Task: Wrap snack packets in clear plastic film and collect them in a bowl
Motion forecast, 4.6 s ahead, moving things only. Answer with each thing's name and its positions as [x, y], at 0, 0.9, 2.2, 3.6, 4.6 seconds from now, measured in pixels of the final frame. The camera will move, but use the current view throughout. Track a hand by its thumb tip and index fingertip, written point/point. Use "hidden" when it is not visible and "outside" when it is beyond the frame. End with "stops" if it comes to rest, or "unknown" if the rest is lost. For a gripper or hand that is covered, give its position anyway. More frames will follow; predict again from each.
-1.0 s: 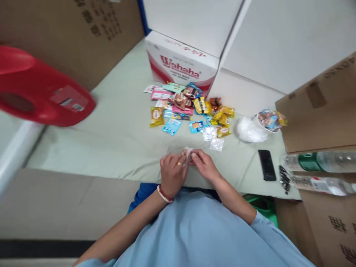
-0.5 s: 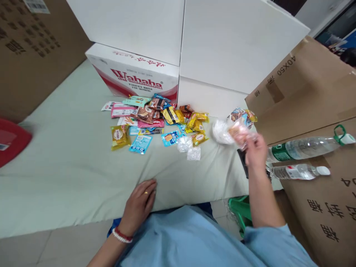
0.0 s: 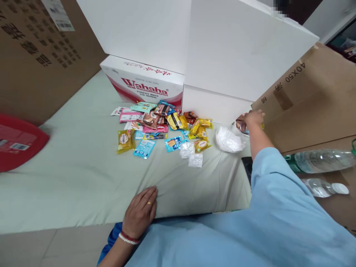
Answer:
film-wrapped orange snack bundle: [246, 133] [248, 118] stops
clear plastic film sheet: [195, 160] [193, 163] [178, 220] [169, 201] [166, 197]
left hand: [153, 198]/[160, 190] [154, 200]/[161, 193] [175, 227]/[172, 222] [165, 209]/[165, 210] [153, 195]/[157, 199]

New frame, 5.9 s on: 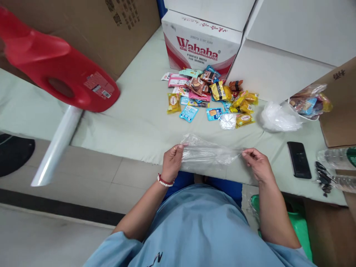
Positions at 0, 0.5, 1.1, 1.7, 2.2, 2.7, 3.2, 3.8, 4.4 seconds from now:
clear plastic film sheet: [209, 154] [204, 151] [206, 154] [201, 155] [204, 160] [208, 170] [204, 152] [204, 152] [204, 142]
left hand: [184, 145]/[188, 147] [194, 147]/[194, 147] [187, 146]/[192, 150] [176, 137]/[177, 140] [184, 148]/[185, 136] [205, 149]/[198, 159] [175, 132]/[175, 132] [184, 139]/[180, 129] [188, 142]/[189, 135]
right hand: [241, 153]/[243, 154] [219, 142]/[216, 142] [199, 139]/[199, 140] [211, 179]/[203, 178] [220, 159]/[221, 165] [215, 152]/[216, 155] [231, 143]/[232, 145] [215, 129]/[212, 126] [212, 112]/[212, 110]

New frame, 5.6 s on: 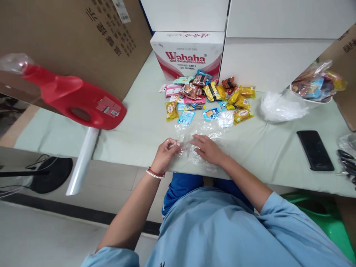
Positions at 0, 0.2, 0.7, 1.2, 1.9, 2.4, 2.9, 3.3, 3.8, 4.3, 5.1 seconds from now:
clear plastic film sheet: [197, 145] [198, 144] [200, 143] [214, 156] [207, 155] stops
pink snack packet: [195, 100] [195, 100] [195, 100] [195, 100] [195, 100] [195, 100] [199, 96] [202, 147] [204, 150] [205, 154] [205, 154]
pink snack packet: [174, 90] [174, 90] [174, 90] [174, 90] [174, 90] [174, 90] [174, 90] [174, 90] [174, 90] [169, 90] [200, 150]
left hand: [181, 143]/[175, 146] [178, 144]/[168, 147] [175, 143]/[175, 142] [191, 147]/[190, 135] [188, 149]/[190, 137] [190, 152]/[190, 136] [190, 152]/[190, 137] [190, 151]/[188, 134] stops
right hand: [195, 150]/[190, 144] [197, 148]/[192, 142] [195, 154]/[188, 151] [222, 185]/[212, 182] [201, 103]/[198, 99] [205, 100]/[203, 100] [207, 99]/[208, 97] [210, 142]/[211, 140] [207, 157]/[205, 144] [172, 96]/[171, 88] [208, 161]/[202, 142]

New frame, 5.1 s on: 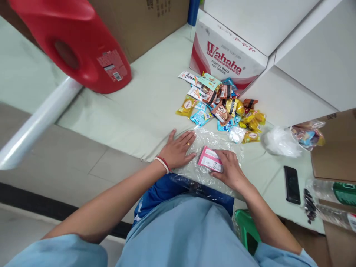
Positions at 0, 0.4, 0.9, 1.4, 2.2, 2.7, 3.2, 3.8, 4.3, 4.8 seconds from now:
clear plastic film sheet: [210, 163] [210, 163] [215, 160] [215, 158] [215, 157] [212, 159] [212, 164] [216, 166] [214, 167] [224, 167]
pink snack packet: [210, 159] [207, 159] [218, 163] stops
left hand: [196, 153]/[198, 137] [196, 153]/[199, 137] [181, 177]/[195, 169] [190, 153]/[188, 155] [211, 167]/[216, 161] [206, 165]/[214, 161] [191, 149]/[195, 147] [202, 152]/[206, 144] [194, 158]/[189, 164] [220, 167]/[218, 167]
right hand: [212, 171]/[213, 150] [211, 168]/[208, 150] [225, 202]/[222, 188] [239, 180]/[233, 181] [215, 147]/[216, 139] [217, 162]/[209, 156] [216, 170]/[205, 166] [213, 171]/[205, 167] [213, 178]/[207, 170] [218, 178]/[209, 169]

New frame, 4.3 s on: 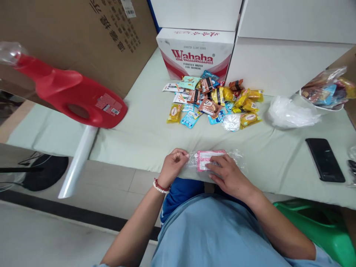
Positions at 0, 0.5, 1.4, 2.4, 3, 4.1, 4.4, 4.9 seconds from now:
clear plastic film sheet: [212, 162] [222, 160] [224, 162] [225, 162] [210, 158] [209, 157] [208, 157] [210, 159]
left hand: [188, 158]/[185, 165] [213, 160]/[212, 161] [218, 166]/[223, 158] [223, 171]/[228, 170] [216, 175]/[224, 169] [210, 164]/[215, 159] [203, 162]/[210, 157] [206, 161]/[204, 162]
right hand: [212, 173]/[204, 167] [219, 172]/[205, 165] [237, 157]/[230, 156] [241, 156]/[239, 155] [221, 155]/[217, 156] [217, 154]/[212, 155] [212, 159]/[208, 160] [214, 163]/[208, 162]

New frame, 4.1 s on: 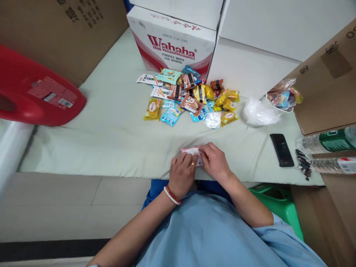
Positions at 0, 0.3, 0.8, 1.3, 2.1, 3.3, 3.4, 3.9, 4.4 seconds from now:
clear plastic film sheet: [192, 155] [191, 156] [193, 157] [208, 157] [280, 118] [276, 96] stops
pink snack packet: [192, 155] [191, 155] [193, 157] [209, 157] [280, 118] [276, 96] stops
pink snack packet: [192, 154] [191, 155] [193, 156] [209, 156] [280, 118] [276, 96] stops
clear plastic film sheet: [213, 119] [213, 119] [213, 119] [213, 119] [213, 119] [213, 119] [213, 119] [207, 135] [194, 158]
left hand: [194, 162]/[199, 156] [186, 160]/[193, 155] [189, 159]/[187, 160] [217, 163]/[214, 154] [183, 156]/[184, 153] [182, 156]/[183, 153] [182, 156]/[183, 154] [184, 156]/[185, 155] [193, 156]/[193, 158]
right hand: [200, 152]/[195, 153] [195, 157]/[191, 158] [198, 161]/[191, 160] [208, 174]/[210, 152] [280, 118]/[286, 116] unknown

